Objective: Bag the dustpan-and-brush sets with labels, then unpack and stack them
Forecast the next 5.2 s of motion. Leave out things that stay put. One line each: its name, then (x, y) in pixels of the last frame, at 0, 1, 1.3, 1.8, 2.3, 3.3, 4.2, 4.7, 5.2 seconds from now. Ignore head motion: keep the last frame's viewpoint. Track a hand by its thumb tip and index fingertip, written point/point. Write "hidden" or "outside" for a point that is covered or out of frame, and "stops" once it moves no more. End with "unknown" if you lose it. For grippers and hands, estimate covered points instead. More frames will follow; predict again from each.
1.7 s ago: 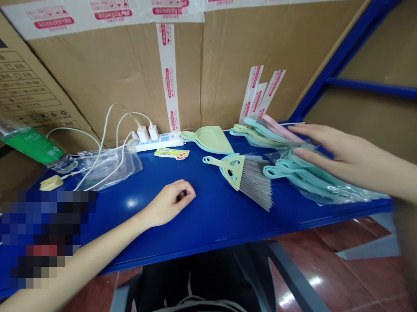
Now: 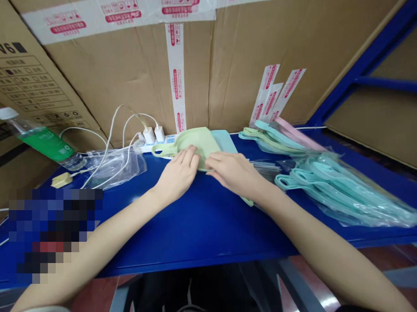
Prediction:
green dustpan: (195, 146) (185, 193) (194, 201) (203, 217) (199, 223) (203, 220) stops
green hand brush: (251, 187) (248, 193) (247, 191) (214, 204) (203, 208) (198, 211) stops
left hand: (193, 164)/(198, 159) (167, 206)/(186, 200) (179, 223)/(193, 209) (197, 233)/(203, 227) (169, 183)/(166, 201) (178, 195)/(178, 200) (182, 205)/(180, 216) stops
right hand: (209, 169)/(208, 173) (213, 176)/(217, 170) (219, 175)/(222, 176) (188, 186)/(187, 183) (173, 199)/(171, 193) (183, 193)/(179, 189) (188, 189)/(177, 193) (200, 231)/(178, 188) (196, 233)/(177, 189)

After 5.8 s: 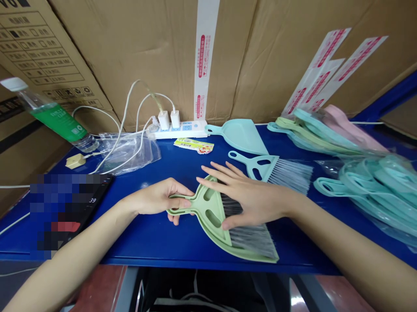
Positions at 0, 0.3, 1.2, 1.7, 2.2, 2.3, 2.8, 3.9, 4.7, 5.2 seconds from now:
green dustpan: (225, 221) (208, 218) (192, 208) (193, 210) (193, 210) (194, 209) (197, 208) stops
green hand brush: (225, 215) (207, 214) (190, 206) (191, 207) (192, 206) stops
yellow paper label: (194, 145) (194, 145) (189, 146) (194, 147) (212, 181) (213, 184) (212, 207) stops
left hand: (202, 207)/(196, 215) (185, 206)/(171, 208) (166, 196)/(152, 200) (171, 198)/(154, 200) (170, 195)/(155, 199) (170, 196)/(155, 200) (173, 197)/(155, 201) (173, 198)/(155, 202) (172, 198)/(156, 203) (174, 199)/(162, 207)
right hand: (218, 231)/(196, 179) (207, 210)/(195, 172) (206, 149)/(205, 155) (216, 149)/(213, 154) (212, 208)/(200, 211) (212, 215)/(200, 216) (210, 228)/(197, 179) (209, 231)/(204, 179) (206, 226)/(203, 178) (205, 227)/(203, 178)

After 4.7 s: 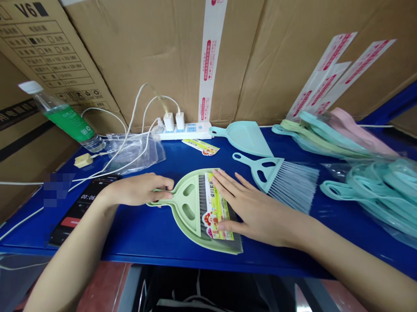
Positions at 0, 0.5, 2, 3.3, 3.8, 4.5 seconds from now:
green dustpan: (202, 210) (202, 210) (203, 191) (218, 171) (219, 168) (225, 161)
green hand brush: (199, 205) (199, 206) (197, 187) (214, 167) (216, 164) (222, 157)
yellow paper label: (218, 206) (218, 206) (216, 186) (231, 167) (233, 163) (239, 158)
clear plastic bag: (136, 153) (136, 153) (136, 153) (136, 152) (139, 152) (154, 161)
left hand: (177, 198)/(162, 202) (180, 198)/(167, 206) (182, 175)/(172, 186) (156, 167)/(157, 160) (150, 165)/(155, 161) (175, 174)/(185, 170)
right hand: (211, 226)/(207, 178) (210, 227)/(207, 179) (220, 171)/(232, 138) (230, 159)/(228, 140) (233, 158)/(231, 141) (237, 152)/(241, 133)

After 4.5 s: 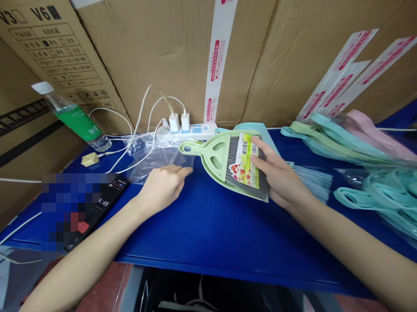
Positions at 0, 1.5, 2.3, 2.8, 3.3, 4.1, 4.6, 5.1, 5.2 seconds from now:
green dustpan: (231, 163) (236, 164) (234, 170) (225, 173) (226, 173) (217, 180) (215, 180) (207, 183) (211, 182)
green hand brush: (228, 159) (232, 160) (227, 168) (220, 170) (221, 170) (213, 177) (211, 178) (203, 179) (207, 180)
yellow paper label: (246, 160) (251, 161) (247, 167) (239, 170) (240, 170) (234, 176) (231, 177) (222, 179) (225, 179)
clear plastic bag: (160, 161) (170, 175) (168, 167) (176, 176) (181, 180) (186, 184) stops
left hand: (180, 176)/(191, 172) (187, 182)/(180, 187) (182, 169)/(176, 177) (196, 181)/(196, 184) unknown
right hand: (245, 154)/(249, 135) (248, 154)/(248, 137) (243, 160)/(238, 144) (236, 163)/(232, 150) (237, 163)/(232, 149) (229, 169)/(223, 155) (226, 170)/(221, 157) (227, 172)/(221, 159) (226, 175)/(222, 159)

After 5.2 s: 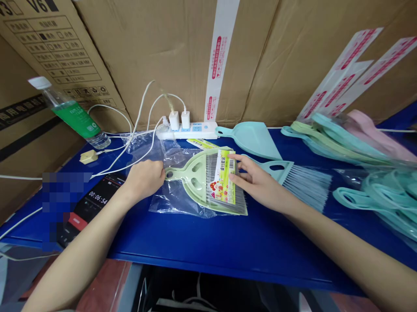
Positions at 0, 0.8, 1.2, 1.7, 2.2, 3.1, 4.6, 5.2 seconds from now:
green dustpan: (210, 181) (201, 180) (189, 180) (190, 181) (191, 182) (187, 185) (207, 181) (207, 180)
green hand brush: (206, 179) (198, 176) (188, 176) (189, 177) (190, 178) (185, 181) (206, 178) (207, 176)
yellow paper label: (224, 178) (214, 177) (202, 178) (203, 180) (204, 182) (200, 184) (209, 192) (212, 191)
clear plastic bag: (184, 184) (189, 181) (193, 182) (193, 183) (194, 186) (196, 189) (208, 194) (208, 193)
left hand: (160, 169)/(157, 175) (155, 165)/(152, 169) (144, 163)/(145, 164) (144, 163)/(145, 165) (146, 163)/(149, 166) (158, 177)/(166, 177) (196, 191)/(195, 174) (175, 214)/(189, 208)
right hand: (226, 174)/(222, 157) (225, 171)/(218, 157) (226, 178)/(216, 160) (237, 179)/(224, 184) (231, 176)/(223, 184) (235, 180)/(225, 188) (252, 198)/(236, 191) (255, 200)/(241, 201)

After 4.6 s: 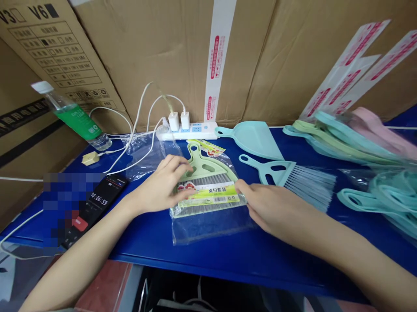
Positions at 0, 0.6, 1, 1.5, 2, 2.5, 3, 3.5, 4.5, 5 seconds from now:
green dustpan: (206, 182) (206, 181) (207, 177) (207, 171) stops
green hand brush: (205, 179) (206, 177) (207, 173) (207, 168) stops
yellow paper label: (208, 193) (211, 192) (211, 189) (209, 181) stops
clear plastic bag: (207, 195) (207, 195) (208, 189) (208, 182) stops
left hand: (194, 192)/(194, 175) (174, 215)/(189, 210) (176, 201)/(188, 197) (171, 189)/(180, 192) (175, 187)/(182, 192) (187, 189)/(193, 189) (200, 192)/(201, 194) (203, 192)/(196, 197) (178, 195)/(184, 203) (193, 189)/(191, 170)
right hand: (252, 200)/(236, 192) (255, 202)/(240, 203) (246, 201)/(237, 198) (247, 198)/(237, 196) (248, 195)/(239, 194) (248, 189)/(239, 199) (221, 194)/(223, 195) (218, 188)/(216, 200) (250, 199)/(230, 200) (241, 197)/(227, 201)

